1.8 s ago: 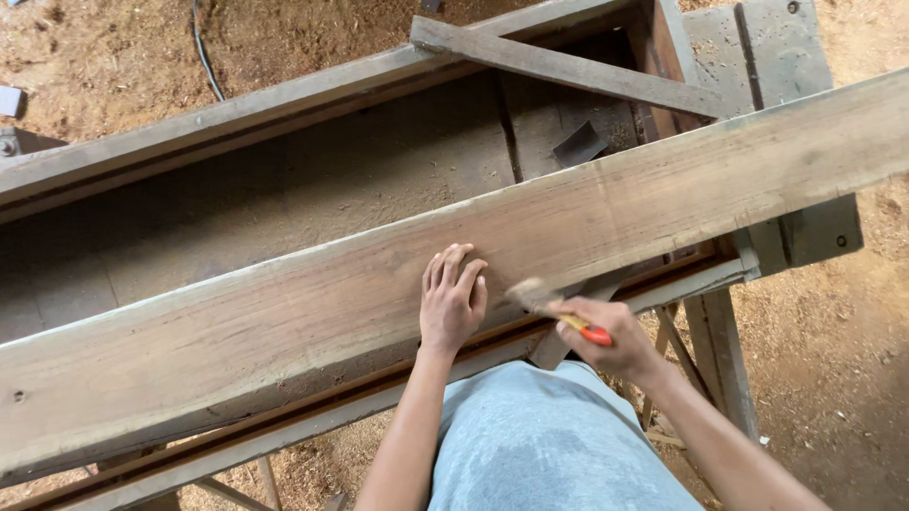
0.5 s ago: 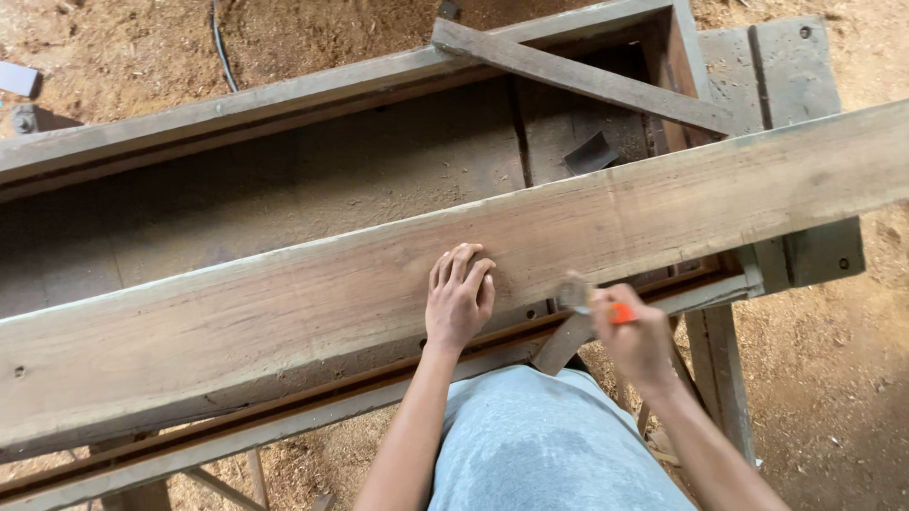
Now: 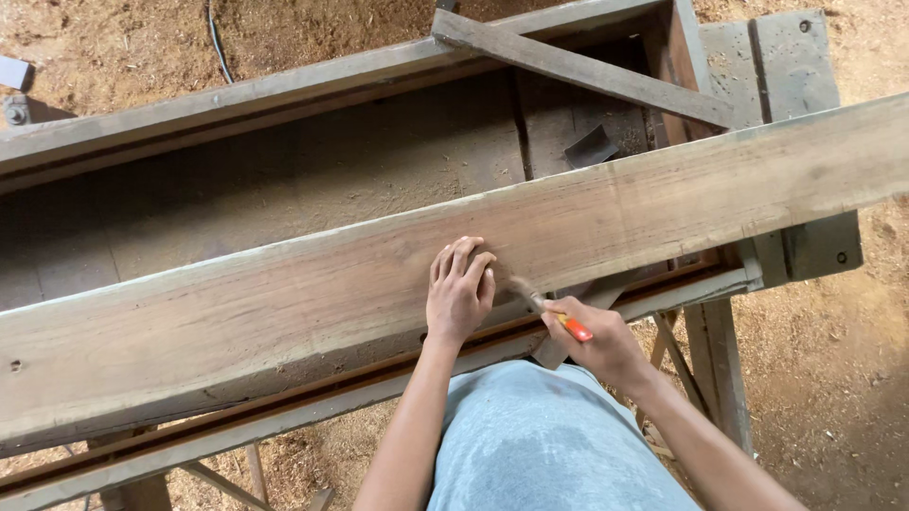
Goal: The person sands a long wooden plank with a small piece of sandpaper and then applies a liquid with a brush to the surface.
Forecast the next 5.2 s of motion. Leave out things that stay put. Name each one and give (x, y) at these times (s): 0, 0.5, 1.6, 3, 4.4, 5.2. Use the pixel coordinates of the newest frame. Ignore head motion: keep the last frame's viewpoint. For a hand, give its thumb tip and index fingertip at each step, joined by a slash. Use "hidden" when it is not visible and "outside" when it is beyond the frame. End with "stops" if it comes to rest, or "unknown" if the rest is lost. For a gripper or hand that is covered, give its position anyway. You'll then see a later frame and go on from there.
paintbrush with orange and yellow handle: (550, 309) (580, 300) (546, 321) (522, 285) (519, 273) (522, 251)
left hand: (486, 274)/(489, 262) (484, 276)/(488, 262) (463, 294)/(461, 280) (447, 287)/(450, 277) stops
right hand: (557, 316)/(553, 308) (569, 305)/(566, 301) (553, 340)/(543, 314) (523, 310)/(518, 290) (521, 281)/(513, 269) (526, 265)/(520, 259)

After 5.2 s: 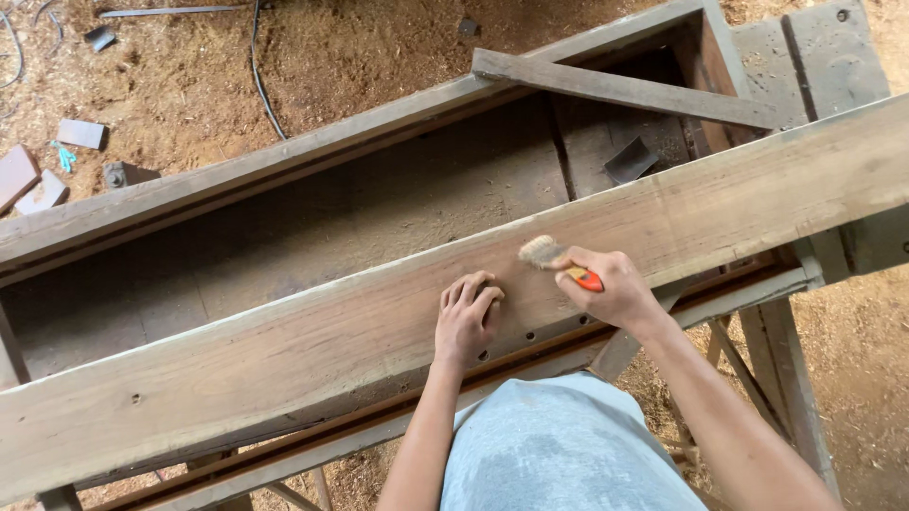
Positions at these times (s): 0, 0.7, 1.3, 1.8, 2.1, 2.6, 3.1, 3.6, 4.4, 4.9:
paintbrush with orange and yellow handle: (562, 265) (569, 245) (589, 251) (594, 237) (599, 221) (606, 226) (615, 228) (618, 245) (596, 237) (582, 259)
left hand: (496, 305)/(498, 297) (496, 306)/(500, 298) (510, 285)/(506, 267) (514, 284)/(506, 258) (515, 279)/(508, 255) (525, 270)/(522, 245) stops
right hand: (568, 279)/(561, 274) (573, 260)/(568, 260) (583, 241)/(579, 247) (588, 233)/(583, 234) (601, 223)/(598, 227) (607, 232)/(603, 236) (616, 227)/(614, 233) (620, 232)/(620, 243) (598, 248)/(603, 253) (585, 271)/(589, 274)

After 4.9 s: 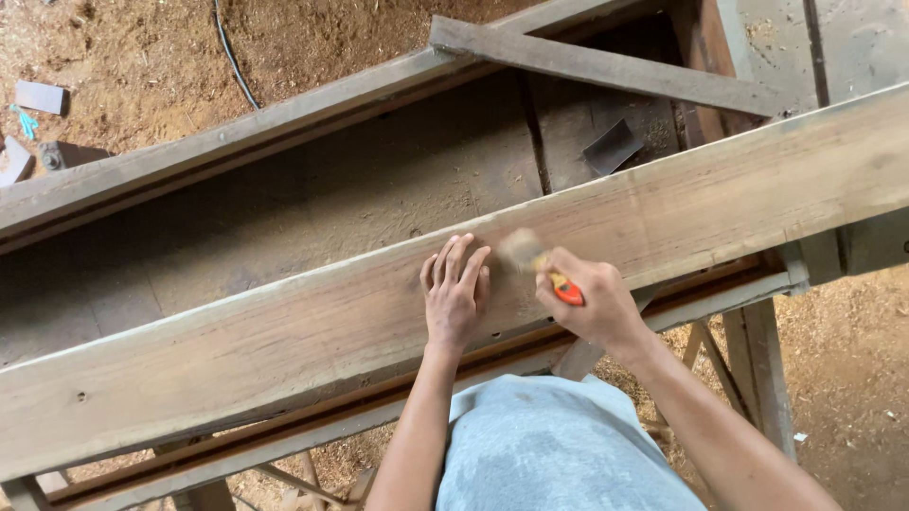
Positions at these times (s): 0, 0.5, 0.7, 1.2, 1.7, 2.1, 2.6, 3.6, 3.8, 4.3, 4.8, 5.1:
paintbrush with orange and yellow handle: (544, 267) (546, 295) (543, 281) (550, 294) (555, 300) (553, 291) (559, 302) (566, 308) (566, 306) (566, 308) (555, 310) (564, 307)
left hand: (484, 268)/(486, 247) (470, 275)/(484, 249) (471, 275)/(483, 249) (469, 275)/(483, 249) (481, 281)/(484, 258) (481, 285)/(484, 261) (484, 284)/(487, 260) (482, 283)/(486, 259) (483, 280)/(488, 258) (478, 280)/(480, 260) (478, 289)/(480, 264) (488, 294)/(491, 268)
right hand: (546, 280)/(551, 284) (538, 295)/(546, 297) (542, 294)/(546, 298) (546, 297)/(552, 302) (549, 297)/(557, 303) (552, 302)/(558, 308) (555, 302)/(562, 305) (558, 299)/(567, 305) (560, 298)/(568, 307) (562, 304)/(571, 311) (556, 307)/(566, 319) (562, 298)/(568, 311)

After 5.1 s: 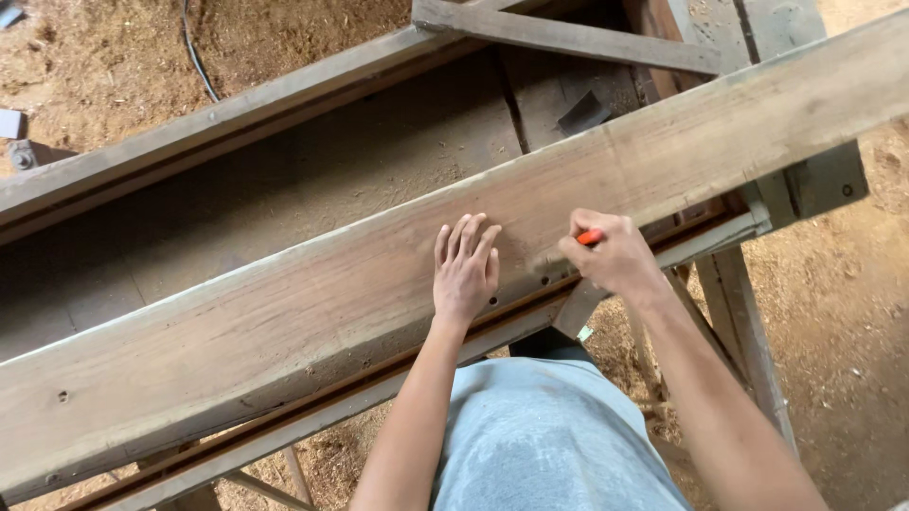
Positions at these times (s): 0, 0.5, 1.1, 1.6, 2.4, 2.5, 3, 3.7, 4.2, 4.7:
paintbrush with orange and yellow handle: (570, 247) (592, 236) (581, 209) (604, 229) (593, 196) (599, 232) (581, 205) (588, 244) (584, 218) (550, 202)
left hand: (493, 253)/(494, 228) (490, 240)/(491, 221) (488, 239)/(490, 220) (486, 242)/(489, 222) (486, 242)/(487, 223) (485, 241)/(486, 222) (486, 243)/(486, 224) (474, 246)/(466, 223) (467, 247)/(463, 229) (420, 275)/(415, 262)
right hand: (567, 240)/(574, 250) (586, 230)/(595, 237) (581, 216)/(585, 220) (593, 217)/(598, 229) (597, 215)/(597, 220) (595, 230)/(600, 240) (586, 223)/(586, 229) (580, 236)/(584, 247) (588, 226)/(585, 213) (548, 226)/(537, 222)

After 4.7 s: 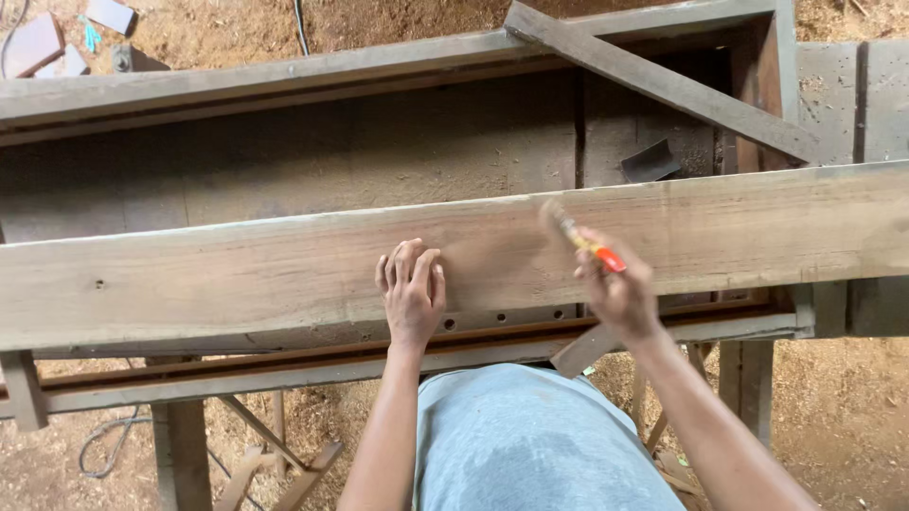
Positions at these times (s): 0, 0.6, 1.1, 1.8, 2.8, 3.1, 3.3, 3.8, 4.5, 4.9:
paintbrush with orange and yellow handle: (582, 238) (526, 259) (525, 244) (561, 234) (512, 296) (565, 304) (531, 312) (621, 314) (568, 307) (561, 290)
left hand: (436, 269)/(435, 255) (417, 260)/(412, 241) (417, 258)/(419, 245) (423, 256)/(424, 240) (429, 256)/(430, 240) (433, 255)/(434, 240) (451, 264)/(454, 248) (492, 269)/(493, 236) (487, 267)/(493, 243) (455, 277)/(455, 249)
right hand: (572, 262)/(563, 254) (528, 276)/(526, 266) (512, 257)/(517, 267) (544, 245)/(544, 226) (499, 303)/(503, 285) (546, 298)/(549, 289) (532, 318)/(532, 301) (605, 299)/(606, 297) (565, 315)/(563, 302) (552, 305)/(550, 288)

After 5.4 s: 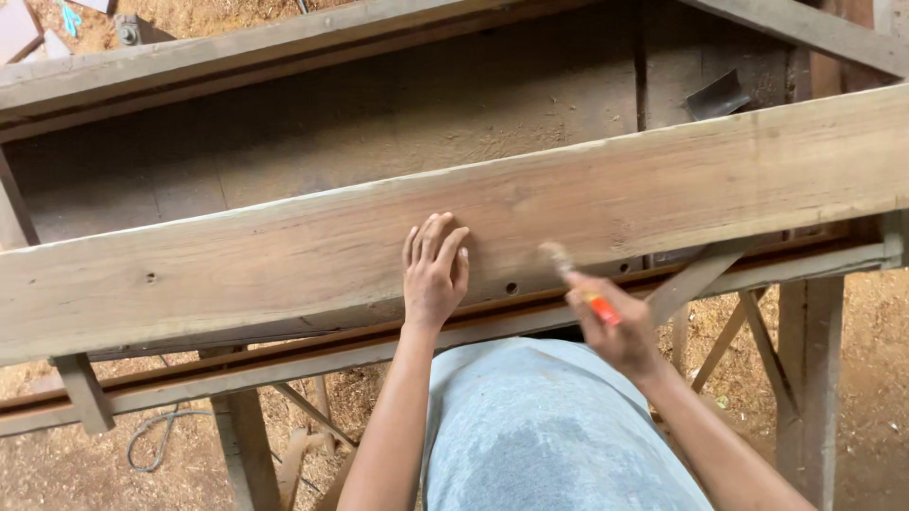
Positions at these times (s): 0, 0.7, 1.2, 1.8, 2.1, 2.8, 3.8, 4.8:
paintbrush with orange and yellow handle: (579, 284) (517, 309) (559, 275) (488, 288) (497, 266) (496, 247) (518, 206) (508, 224)
left hand: (459, 252)/(463, 230) (441, 253)/(448, 233) (429, 248)/(431, 232) (435, 248)/(434, 231) (437, 224)/(428, 193) (438, 216)/(416, 181) (421, 242)/(421, 215) (418, 246)/(421, 220)
right hand: (581, 290)/(576, 276) (529, 316)/(531, 302) (546, 272)/(543, 266) (493, 293)/(488, 277) (495, 278)/(493, 259) (494, 253)/(495, 239) (501, 219)/(492, 222) (493, 250)/(496, 229)

